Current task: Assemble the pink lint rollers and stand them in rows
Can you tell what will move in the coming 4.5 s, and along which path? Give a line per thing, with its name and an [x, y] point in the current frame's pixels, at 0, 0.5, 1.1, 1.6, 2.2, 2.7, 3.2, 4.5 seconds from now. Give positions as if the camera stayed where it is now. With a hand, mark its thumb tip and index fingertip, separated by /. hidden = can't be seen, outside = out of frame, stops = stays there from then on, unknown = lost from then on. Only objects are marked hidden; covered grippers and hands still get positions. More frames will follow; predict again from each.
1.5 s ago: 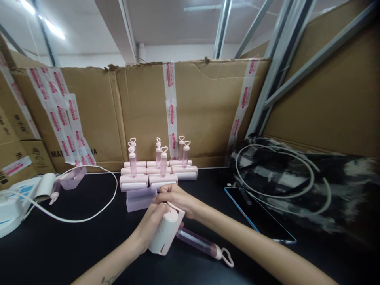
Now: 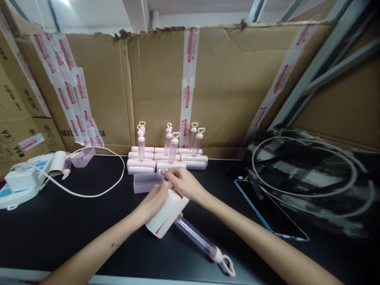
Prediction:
pink lint roller frame: [173, 215] [177, 229] [176, 240] [192, 248] [201, 164] [188, 191] [191, 197] [197, 166]
translucent handle with heart loop: [201, 240] [203, 255] [196, 245] [197, 255] [252, 172] [200, 170] [199, 176] [198, 149]
white adhesive roll: [163, 212] [165, 222] [162, 229] [172, 238] [194, 171] [188, 201] [193, 208] [196, 172]
translucent purple roller cover: [147, 183] [147, 183] [147, 183] [147, 183] [172, 194] [188, 209] [192, 216] [195, 176]
left hand: [172, 179]/[181, 202] [171, 176]/[187, 200] [159, 167]/[182, 187] [171, 177]/[191, 205] [167, 201]/[162, 178] [181, 214]/[173, 193] [182, 221]/[176, 198] [146, 171]/[121, 149]
right hand: [162, 173]/[171, 183] [160, 177]/[156, 181] [185, 217]/[168, 219] [186, 252]/[172, 228] [204, 168]/[198, 163] [190, 190]/[191, 190] [192, 195]/[198, 198] [191, 176]/[212, 154]

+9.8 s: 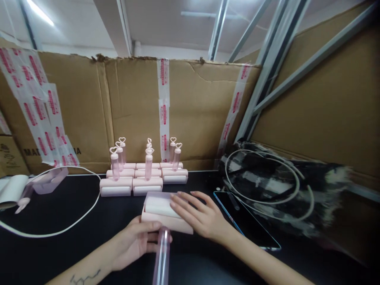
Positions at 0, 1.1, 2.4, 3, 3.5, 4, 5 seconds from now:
pink lint roller frame: [166, 222] [165, 236] [158, 241] [151, 244] [153, 244] [157, 240] [148, 256]
translucent handle with heart loop: [162, 260] [159, 273] [187, 254] [165, 252] [168, 250] [171, 239] [170, 250]
white adhesive roll: [165, 207] [170, 221] [146, 236] [142, 233] [142, 238] [142, 242] [123, 204]
clear-handled screwdriver: hidden hidden [203, 234] [171, 249] [176, 246] [171, 240] [168, 248]
left hand: [162, 223]/[165, 219] [172, 245]/[179, 246] [160, 225]/[160, 210] [157, 220]/[153, 221] [155, 215]/[156, 211] [147, 205]/[149, 214] [130, 207]/[130, 194]
right hand: [186, 213]/[172, 203] [221, 194]/[224, 189] [202, 239]/[198, 234] [176, 259]/[171, 265] [185, 258]/[182, 271] [179, 256]/[174, 260] [162, 264]/[164, 258]

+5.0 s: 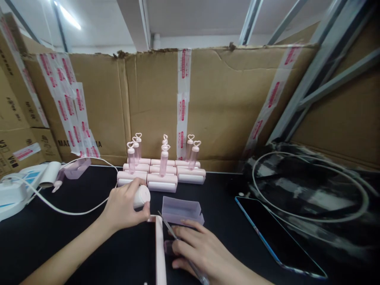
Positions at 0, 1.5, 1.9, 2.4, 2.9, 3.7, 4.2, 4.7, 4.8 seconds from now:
white adhesive roll: [138, 197] [180, 182] [180, 188] [178, 187] [191, 191] [172, 185] [190, 196] [175, 191] [156, 194]
translucent purple roller cover: [182, 211] [182, 211] [182, 211] [182, 211] [182, 211] [182, 211] [182, 211] [173, 203] [154, 205]
clear-handled screwdriver: [181, 247] [230, 212] [232, 216] [231, 217] [247, 204] [203, 192] [222, 190] [222, 193] [215, 203]
round pink end cap: [142, 196] [181, 214] [181, 214] [181, 214] [181, 214] [181, 214] [181, 214] hidden hidden
round pink end cap: hidden [182, 187] [185, 190] [184, 190] [188, 192] [194, 195] [172, 212] hidden hidden
left hand: [144, 200]/[144, 188] [164, 174]/[156, 165] [160, 182]/[162, 177] [160, 182]/[161, 177] [169, 186]/[169, 180] [157, 176]/[157, 170] [173, 189]/[173, 185] [159, 202]/[163, 179] [141, 202]/[148, 180]
right hand: [174, 261]/[176, 255] [224, 202]/[223, 220] [226, 208]/[225, 225] [223, 211]/[221, 228] [235, 193]/[235, 211] [199, 198]/[202, 202] [208, 198]/[214, 199] [208, 200]/[211, 201] [201, 217]/[203, 212]

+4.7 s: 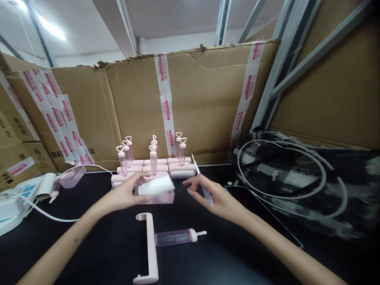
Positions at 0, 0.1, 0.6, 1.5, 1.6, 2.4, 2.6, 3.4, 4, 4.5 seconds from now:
pink lint roller frame: [151, 247] [151, 247] [154, 226] [130, 208] [127, 206] [158, 245] [130, 225] [102, 224] [96, 221] [76, 241]
translucent handle with heart loop: [176, 237] [176, 237] [175, 219] [196, 206] [186, 208] [164, 239] [134, 216] [105, 215] [101, 212] [97, 218]
white adhesive roll: [156, 186] [139, 191] [134, 191] [121, 194] [121, 194] [121, 194] [121, 194] [100, 201] [83, 203] [96, 200]
translucent purple roller cover: [158, 197] [141, 202] [125, 204] [125, 204] [125, 204] [125, 204] [125, 204] [111, 210] [88, 209] [94, 208]
clear-handled screwdriver: [203, 184] [197, 193] [193, 207] [208, 206] [199, 207] [192, 202] [192, 200] [186, 207] [130, 197] [126, 200]
white charging cable: [68, 220] [68, 220] [68, 220] [68, 220] [68, 220] [68, 220] [68, 220] [68, 220] [68, 220] [59, 223]
left hand: [149, 199]/[152, 177] [132, 201]/[138, 180] [140, 199]/[141, 201] unknown
right hand: [192, 192]/[194, 192] [186, 208]/[188, 203] [184, 225]/[189, 227] [190, 212]/[187, 210] [188, 215]/[181, 203] [179, 206]/[182, 202] [180, 203]/[182, 202] [174, 212]/[178, 213] [124, 211]/[124, 203] [111, 226]/[120, 209]

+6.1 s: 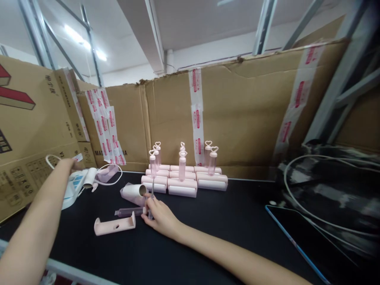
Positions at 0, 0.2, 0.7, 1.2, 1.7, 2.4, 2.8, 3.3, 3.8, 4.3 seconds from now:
pink lint roller frame: [115, 226] [115, 226] [117, 228] [124, 214] [120, 208] [115, 199] stops
translucent handle with heart loop: [131, 212] [131, 212] [131, 212] [129, 206] [135, 202] [134, 194] stops
white adhesive roll: [134, 192] [134, 191] [133, 191] [124, 190] [125, 187] [118, 183] stops
translucent purple roller cover: [132, 199] [132, 197] [131, 198] [126, 197] [130, 196] [120, 189] stops
clear-handled screwdriver: [151, 200] [151, 199] [150, 190] [138, 181] [199, 201] [211, 197] [218, 214] [226, 215] [227, 214] [230, 220]
white charging cable: [74, 162] [86, 161] [97, 167] stops
pink lint roller with heart handle: [182, 184] [182, 184] [182, 184] [182, 184] [182, 184] [190, 201] [190, 218] [195, 228] [195, 229] [174, 208]
translucent purple roller cover: [182, 194] [182, 194] [182, 194] [182, 194] [182, 194] [190, 213] [192, 233] [194, 207] [194, 206] [213, 239]
left hand: [91, 154]/[90, 149] [99, 159]/[96, 159] [113, 228]/[115, 227] [121, 215]/[126, 198] [139, 202]/[130, 190] [150, 201]/[142, 183] [191, 219]/[190, 211] [186, 225]/[201, 225] [188, 227]/[203, 231] [179, 207]/[180, 197]
right hand: [145, 215]/[146, 211] [145, 214]/[147, 211] [140, 203]/[145, 195] [132, 196]/[132, 189] [188, 214]/[190, 213] [200, 214]/[203, 201] [205, 240]/[216, 222] [214, 208]/[221, 216] [212, 205]/[221, 213] [215, 197]/[223, 207]

